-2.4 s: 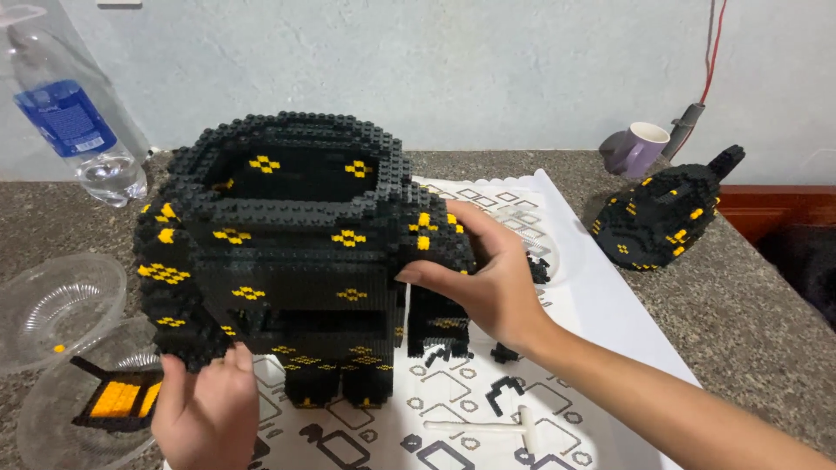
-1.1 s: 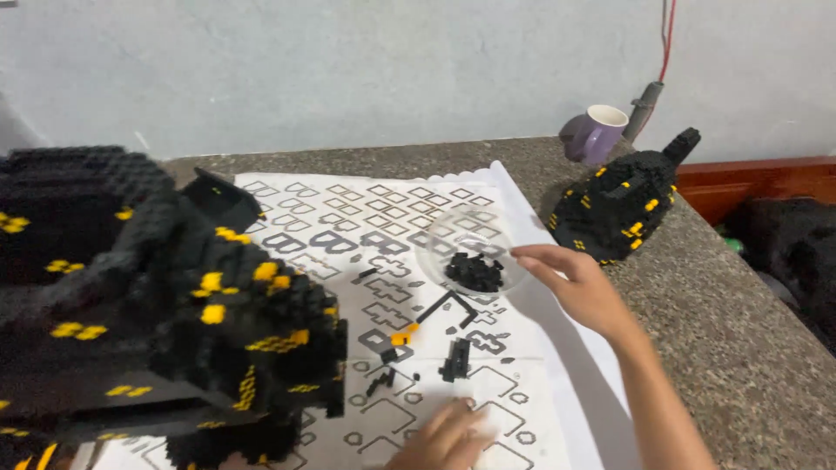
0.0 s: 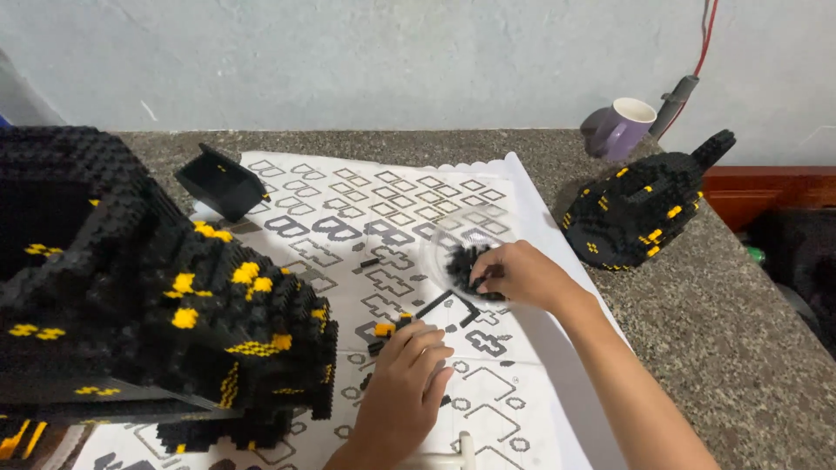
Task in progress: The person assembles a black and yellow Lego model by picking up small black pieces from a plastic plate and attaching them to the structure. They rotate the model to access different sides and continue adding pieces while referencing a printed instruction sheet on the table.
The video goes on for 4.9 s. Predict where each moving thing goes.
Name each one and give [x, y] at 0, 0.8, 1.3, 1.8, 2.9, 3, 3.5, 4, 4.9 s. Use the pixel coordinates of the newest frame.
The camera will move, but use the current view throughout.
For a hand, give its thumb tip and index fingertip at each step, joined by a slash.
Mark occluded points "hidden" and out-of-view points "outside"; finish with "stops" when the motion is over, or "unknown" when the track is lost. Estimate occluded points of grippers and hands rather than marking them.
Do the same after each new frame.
small black brick piece: hidden [492, 356] [477, 382] [482, 393] [510, 359] [508, 358] [497, 360] [497, 358] [495, 369]
tiny black brick: hidden hidden [432, 396] [445, 405] [436, 360] [439, 371] [270, 407] [50, 453] [339, 378]
left hand: [448, 368]/[451, 356] [447, 368]/[456, 346] [466, 382]/[462, 380] [482, 401]/[488, 386] [439, 367]/[452, 343] [440, 382]/[455, 368] [201, 469]/[201, 462] [74, 448]/[65, 438] outside
right hand: [483, 289]/[474, 285] [487, 370]/[481, 364] [482, 400]/[471, 379] [489, 402]/[489, 374] [511, 373]/[505, 351] [509, 374]/[503, 348] [499, 372]/[491, 352] [502, 371]/[491, 351] [499, 383]/[488, 360]

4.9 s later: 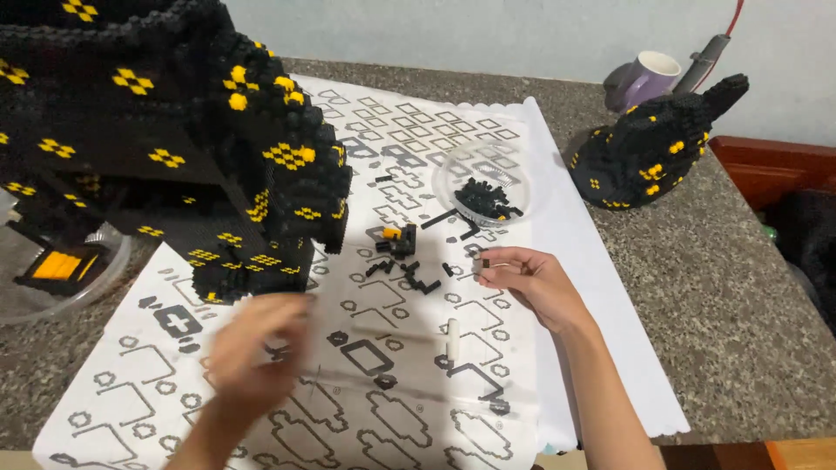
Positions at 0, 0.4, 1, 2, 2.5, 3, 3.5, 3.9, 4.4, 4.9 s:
small black brick piece: [485, 264] [480, 260] [469, 245] [495, 222] [480, 247] [465, 258] [510, 231] [505, 235] [515, 259] [515, 261]
tiny black brick: [346, 242] [436, 233] [437, 229] [439, 233] [452, 238] [463, 251] [447, 234] [443, 235] [452, 239] [481, 292]
left hand: [301, 312]/[310, 298] [441, 239]/[436, 229] [438, 237]/[439, 227] [442, 237]/[442, 228] [450, 249]/[451, 238] [457, 262]/[461, 246] [444, 245]/[447, 232] [440, 240]/[442, 228] [451, 252]/[451, 241] [463, 287]/[485, 292]
right hand: [487, 275]/[479, 258] [479, 272]/[476, 254] [476, 247]/[473, 232] [494, 229]/[493, 219] [482, 260]/[477, 246] [467, 264]/[464, 248] [513, 240]/[509, 228] [509, 244]/[505, 232] [514, 269]/[512, 257] [513, 267]/[512, 261]

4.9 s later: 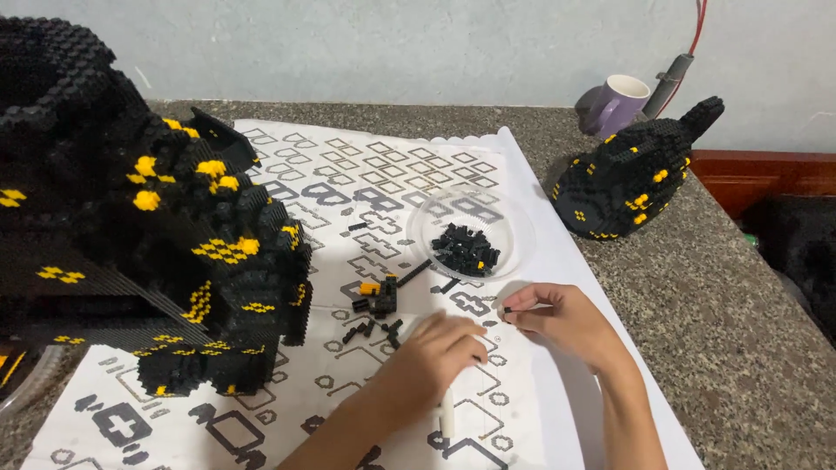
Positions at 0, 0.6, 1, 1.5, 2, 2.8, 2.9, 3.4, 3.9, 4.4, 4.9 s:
small black brick piece: [507, 311] [505, 311] [506, 309] [465, 315] [451, 308] stops
left hand: [454, 353]/[478, 357] [439, 366]/[479, 364] [461, 360]/[476, 360] [451, 316]/[463, 310] [442, 310]/[446, 300] [442, 309]/[445, 296] [442, 308]/[445, 296] [439, 306]/[445, 296] [440, 307]/[445, 297] [439, 307]/[445, 301] [438, 309]/[445, 305]
right hand: [506, 319]/[504, 311] [509, 318]/[505, 312] [508, 316]/[505, 313] [471, 328]/[460, 305] [462, 317]/[455, 299] [458, 320]/[452, 301] stops

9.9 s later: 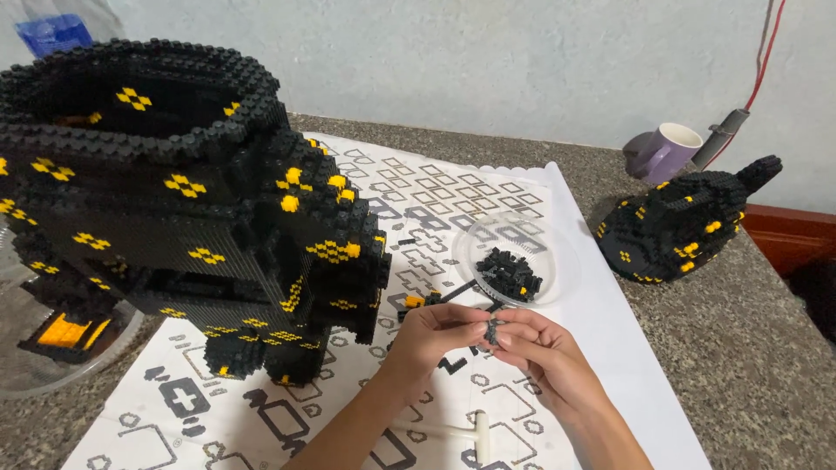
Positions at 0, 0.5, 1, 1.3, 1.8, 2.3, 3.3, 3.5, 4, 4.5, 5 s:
small white plastic hammer: [462, 435] [462, 435] [462, 435] [462, 435] [462, 435] [462, 435] [462, 435] [462, 435] [478, 438] [517, 364] [511, 379]
small black brick piece: [491, 332] [490, 334] [490, 335] [489, 335] [490, 336] [490, 337] [493, 338] [504, 366] [515, 387] [523, 392] [523, 399]
left hand: [482, 328]/[488, 320] [480, 329]/[486, 321] [481, 330]/[486, 324] [480, 332]/[486, 324] [484, 333]/[486, 326] [484, 330]/[488, 328] [484, 333]/[488, 329] [472, 371]/[473, 365] [458, 432]/[453, 432] [502, 382]/[497, 391] [506, 383]/[496, 388]
right hand: [498, 339]/[492, 319] [498, 339]/[492, 319] [497, 340]/[490, 319] [497, 339]/[490, 320] [498, 341]/[491, 319] [497, 341]/[491, 319] [501, 342]/[492, 316] [512, 366]/[507, 343] [526, 392]/[518, 364] [521, 405]/[541, 352] [518, 405]/[553, 344]

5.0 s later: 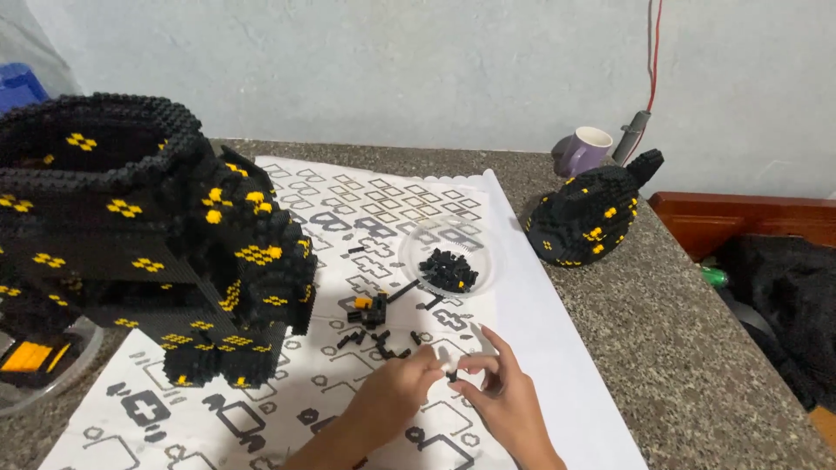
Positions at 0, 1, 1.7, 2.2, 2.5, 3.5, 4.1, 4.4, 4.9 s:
small white plastic hammer: [443, 360] [434, 316] [447, 364] [461, 369] [460, 367] [460, 355] [460, 367] [461, 367] [445, 328]
left hand: [437, 364]/[431, 371] [421, 327]/[427, 324] [442, 360]/[419, 377] [453, 363]/[460, 345] [452, 359]/[460, 345] [448, 349]/[452, 337] [455, 359]/[459, 338] [455, 359]/[461, 338] [427, 322]/[437, 327]
right hand: [451, 384]/[481, 328] [468, 363]/[489, 317] [449, 386]/[483, 320] [467, 379]/[486, 322] [470, 384]/[484, 323] [506, 306]/[508, 302] [476, 340]/[472, 330] stops

